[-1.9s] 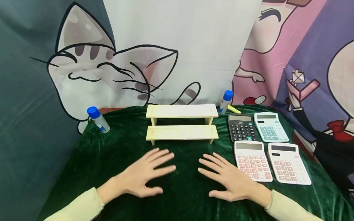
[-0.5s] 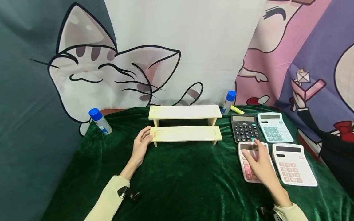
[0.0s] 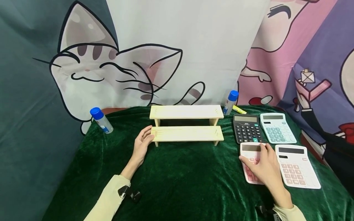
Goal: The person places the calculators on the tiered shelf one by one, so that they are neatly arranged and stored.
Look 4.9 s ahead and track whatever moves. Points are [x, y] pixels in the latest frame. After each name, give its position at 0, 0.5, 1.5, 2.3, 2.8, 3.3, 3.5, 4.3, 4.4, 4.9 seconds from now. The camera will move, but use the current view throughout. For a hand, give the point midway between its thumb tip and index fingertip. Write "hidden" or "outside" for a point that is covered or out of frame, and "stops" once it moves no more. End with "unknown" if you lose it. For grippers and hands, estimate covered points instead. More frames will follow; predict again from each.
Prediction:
white calculator with pink keys: [256, 163] [256, 162] [240, 142] [193, 113] [173, 110] [174, 110] [174, 110] [171, 110] stops
right hand: [252, 152] [253, 162] [238, 144] [191, 119] [169, 114] [176, 114] [182, 119] [172, 122] stops

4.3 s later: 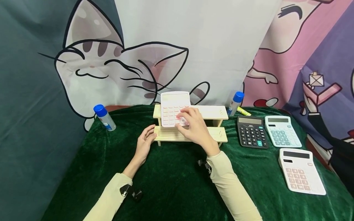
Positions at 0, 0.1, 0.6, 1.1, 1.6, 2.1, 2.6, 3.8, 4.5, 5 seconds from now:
white calculator with pale pink and white keys: [302, 171] [302, 171] [302, 171] [302, 171] [302, 171] [302, 171] [302, 171] [301, 168] [296, 163] [269, 143]
right hand: [176, 122] [175, 122] [174, 122] [173, 122] [180, 119] [227, 128] [271, 146] [299, 167] [293, 159] [266, 138]

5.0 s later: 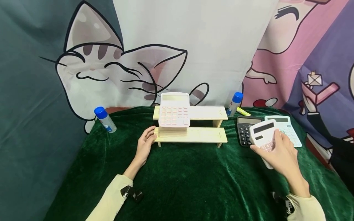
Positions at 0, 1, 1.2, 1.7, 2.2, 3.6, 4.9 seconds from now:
white calculator with pale pink and white keys: [268, 142] [214, 113] [211, 112] [209, 110] [210, 110] [205, 110] [205, 110]
right hand: [266, 138] [211, 110] [208, 108] [209, 106] [211, 123] [199, 122] [209, 119]

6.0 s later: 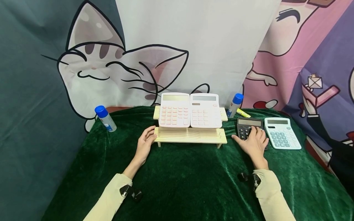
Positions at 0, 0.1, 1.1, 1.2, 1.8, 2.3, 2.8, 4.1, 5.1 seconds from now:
black calculator: [251, 133] [251, 133] [249, 129] [249, 126] [247, 116] [219, 120] [177, 144] [176, 143] [174, 140]
right hand: [244, 131] [246, 132] [247, 128] [247, 126] [243, 118] [215, 125] [175, 153] [175, 150] [175, 147]

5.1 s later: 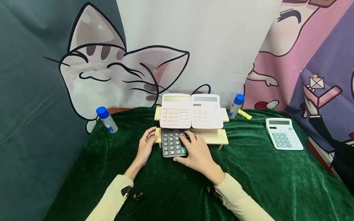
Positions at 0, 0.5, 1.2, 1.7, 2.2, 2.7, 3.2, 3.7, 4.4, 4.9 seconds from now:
right hand: [176, 148] [175, 146] [175, 146] [176, 146] [198, 145] [239, 124] [263, 126] [281, 130] [285, 138] [285, 138]

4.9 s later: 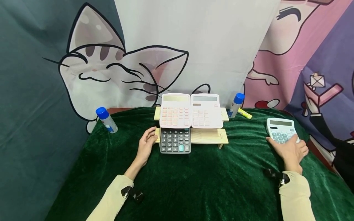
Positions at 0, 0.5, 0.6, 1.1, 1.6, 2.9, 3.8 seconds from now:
light blue calculator: [284, 133] [278, 121] [275, 118] [254, 113] [234, 120] [216, 146] [208, 141]
right hand: [285, 137] [279, 126] [277, 123] [257, 117] [237, 127] [217, 151] [211, 147]

